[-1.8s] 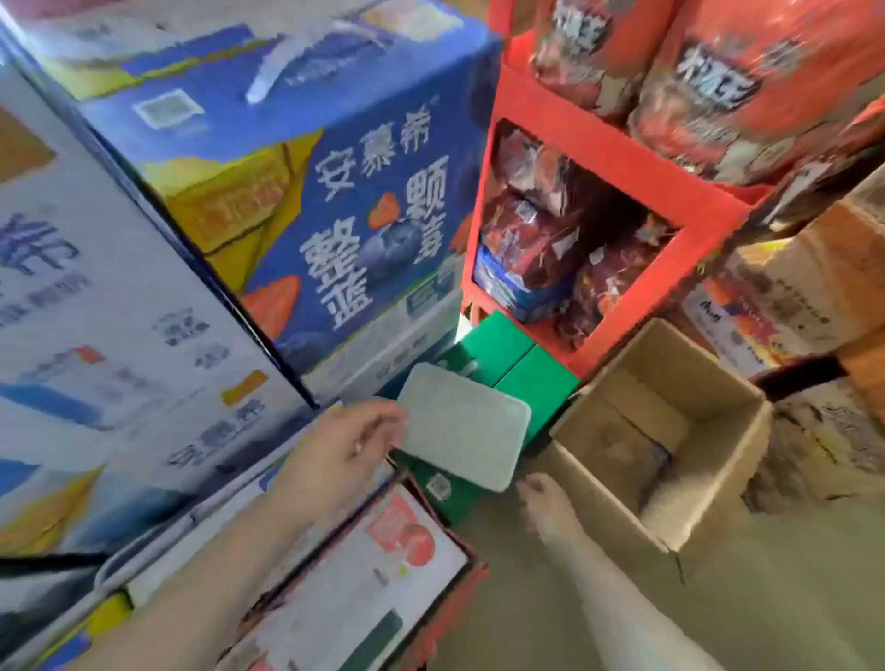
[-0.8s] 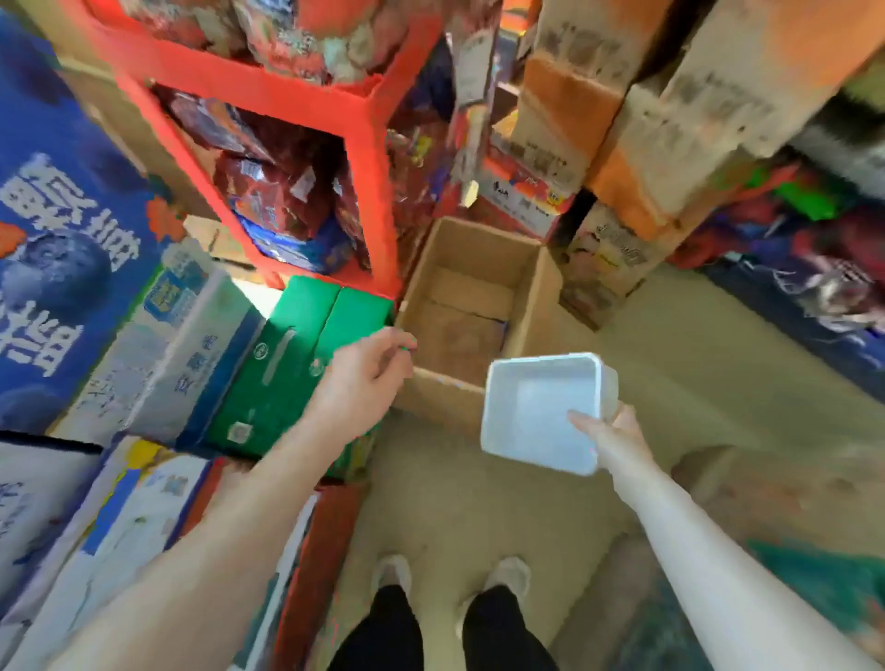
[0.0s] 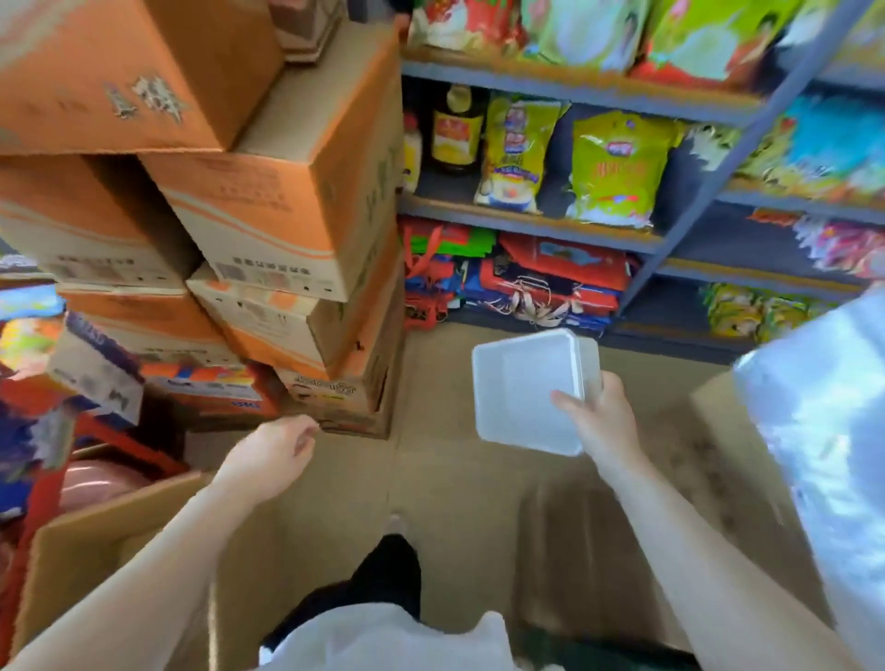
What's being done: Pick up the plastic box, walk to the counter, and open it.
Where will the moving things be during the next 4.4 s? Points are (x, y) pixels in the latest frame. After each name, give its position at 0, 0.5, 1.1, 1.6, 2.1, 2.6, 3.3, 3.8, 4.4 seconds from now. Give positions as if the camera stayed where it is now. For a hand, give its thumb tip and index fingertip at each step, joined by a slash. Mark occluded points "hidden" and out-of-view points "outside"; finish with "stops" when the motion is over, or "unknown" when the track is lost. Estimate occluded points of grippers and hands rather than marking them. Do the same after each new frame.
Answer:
white plastic box: (536, 392) (641, 250) (857, 190) outside outside outside outside outside outside
clear plastic lid: (528, 392) (633, 259) (844, 202) outside outside outside outside outside outside
left hand: (310, 435)/(317, 425) (511, 165)/(515, 163) (719, 158)/(720, 165) outside outside outside outside outside outside
right hand: (553, 390)/(580, 376) (636, 294)/(660, 303) (849, 235)/(880, 257) outside outside outside outside outside outside

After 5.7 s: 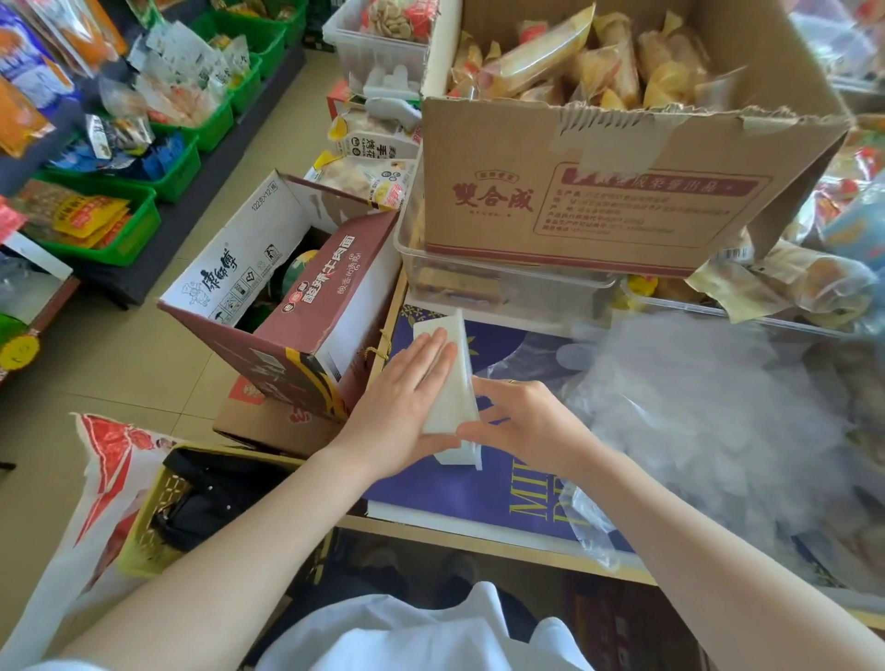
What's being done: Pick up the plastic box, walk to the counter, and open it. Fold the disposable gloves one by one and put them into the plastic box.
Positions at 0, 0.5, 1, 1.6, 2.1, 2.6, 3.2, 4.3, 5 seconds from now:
white plastic box: (445, 386) (436, 387) (418, 405) (434, 443) (437, 422) stops
clear plastic lid: (470, 389) (499, 387) (543, 371) (457, 342) (433, 338) stops
left hand: (456, 443)/(443, 351) (449, 448)/(440, 331) (353, 393)/(366, 355) (368, 432)/(374, 397) (374, 421)/(378, 375) (509, 416)/(518, 390) (606, 378)/(607, 359) (614, 422)/(603, 412) (615, 407)/(621, 419)
right hand: (456, 425)/(461, 397) (496, 359)/(486, 340) (584, 360)/(570, 348) (508, 333)/(502, 323) (546, 403)/(539, 379) (690, 422)/(692, 397) (697, 372)/(708, 376) (759, 402)/(752, 396) (701, 418)/(705, 426)

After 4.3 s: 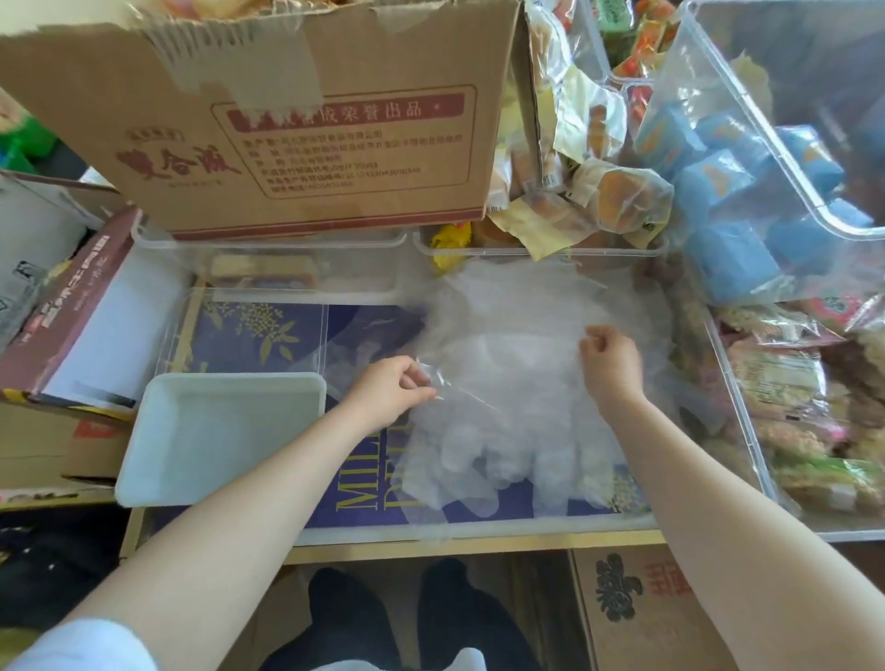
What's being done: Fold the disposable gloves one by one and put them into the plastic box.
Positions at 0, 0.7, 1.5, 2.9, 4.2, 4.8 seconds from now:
clear disposable glove: (484, 394) (471, 403) (441, 397) (323, 275) (338, 388) (397, 352)
clear disposable glove: hidden hidden hidden (415, 358) (344, 398) (403, 355)
left hand: (436, 392)/(426, 382) (409, 381)/(411, 395) (397, 364)/(406, 369) (277, 252)/(323, 272) (293, 345)/(295, 342) (343, 316)/(355, 332)
right hand: (586, 339)/(586, 333) (527, 368)/(532, 376) (488, 342)/(481, 357) (425, 257)/(443, 284) (398, 304)/(386, 313) (446, 302)/(444, 312)

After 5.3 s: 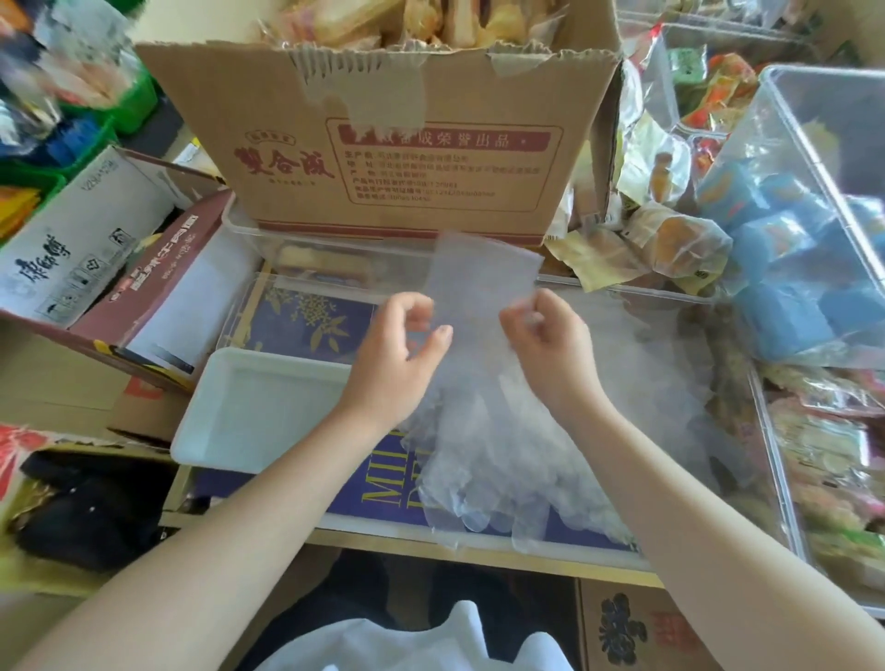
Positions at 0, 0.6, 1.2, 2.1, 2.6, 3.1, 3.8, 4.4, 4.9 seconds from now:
clear disposable glove: (477, 325) (438, 345) (391, 391) (400, 360) (414, 292) (365, 354) (389, 352) (458, 357) (440, 386)
clear disposable glove: (480, 328) (442, 348) hidden hidden hidden hidden hidden hidden hidden
clear disposable glove: hidden hidden hidden (559, 383) (524, 317) (391, 374) (405, 362) (468, 362) hidden
left hand: (450, 330)/(434, 303) (401, 319)/(430, 327) (344, 353)/(364, 355) (355, 316)/(377, 327) (363, 258)/(392, 262) (373, 284)/(395, 296) (367, 320)/(383, 326) (429, 333)/(422, 331) (419, 346)/(414, 354)
right hand: (505, 313)/(513, 325) (475, 323)/(479, 299) (516, 365)/(534, 348) (578, 341)/(576, 348) (534, 292)/(499, 291) (367, 303)/(383, 299) (401, 323)/(432, 317) (501, 314)/(504, 316) (546, 351)/(553, 332)

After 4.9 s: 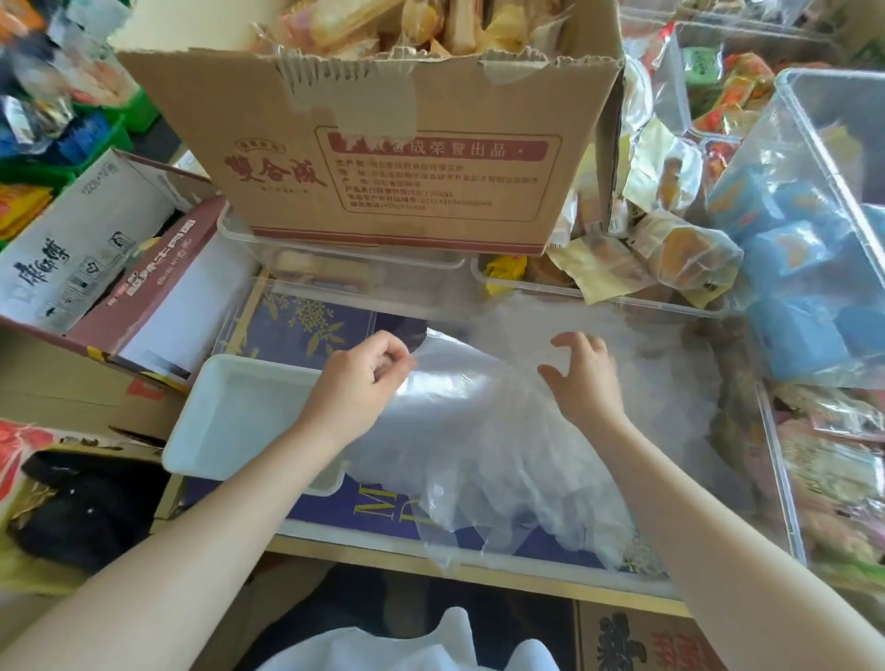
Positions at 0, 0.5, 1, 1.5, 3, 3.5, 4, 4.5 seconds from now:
clear disposable glove: (431, 401) (414, 411) (399, 355) (398, 320) (425, 371) (437, 365) (439, 365) (448, 360)
clear disposable glove: hidden (531, 436) (533, 397) (464, 420) (444, 374) (444, 366) hidden hidden
left hand: (411, 359)/(406, 368) (398, 358)/(394, 365) (362, 315)/(361, 326) (378, 275)/(380, 297) (387, 363)/(374, 377) (413, 318)/(413, 336) (407, 320)/(408, 337) (411, 319)/(396, 348)
right hand: (545, 364)/(553, 344) (561, 391)/(563, 396) (597, 312)/(591, 327) (456, 376)/(436, 374) (488, 320)/(493, 318) (478, 329)/(480, 326) (561, 359)/(546, 352) (621, 414)/(634, 409)

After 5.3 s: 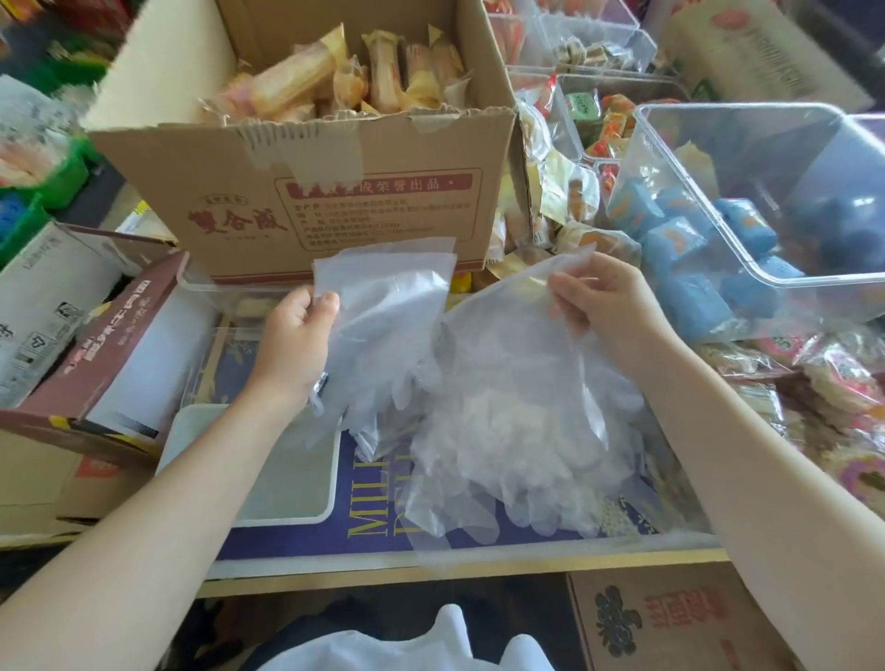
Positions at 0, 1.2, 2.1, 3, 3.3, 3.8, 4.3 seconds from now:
clear disposable glove: (384, 329) (353, 363) (369, 401) (380, 403) (372, 396) (352, 378) (376, 379)
clear disposable glove: (526, 353) (368, 364) (384, 402) (389, 403) (382, 396) (362, 378) (385, 379)
left hand: (332, 291)/(331, 323) (328, 352)/(342, 328) (374, 343)/(342, 373) (368, 339)/(368, 373) (364, 310)/(370, 350) (363, 305)/(373, 340) (364, 329)/(366, 331)
right hand: (549, 278)/(556, 287) (430, 297)/(435, 313) (401, 337)/(398, 320) (401, 328)/(401, 329) (395, 323)/(396, 327) (392, 314)/(400, 324) (406, 338)/(415, 347)

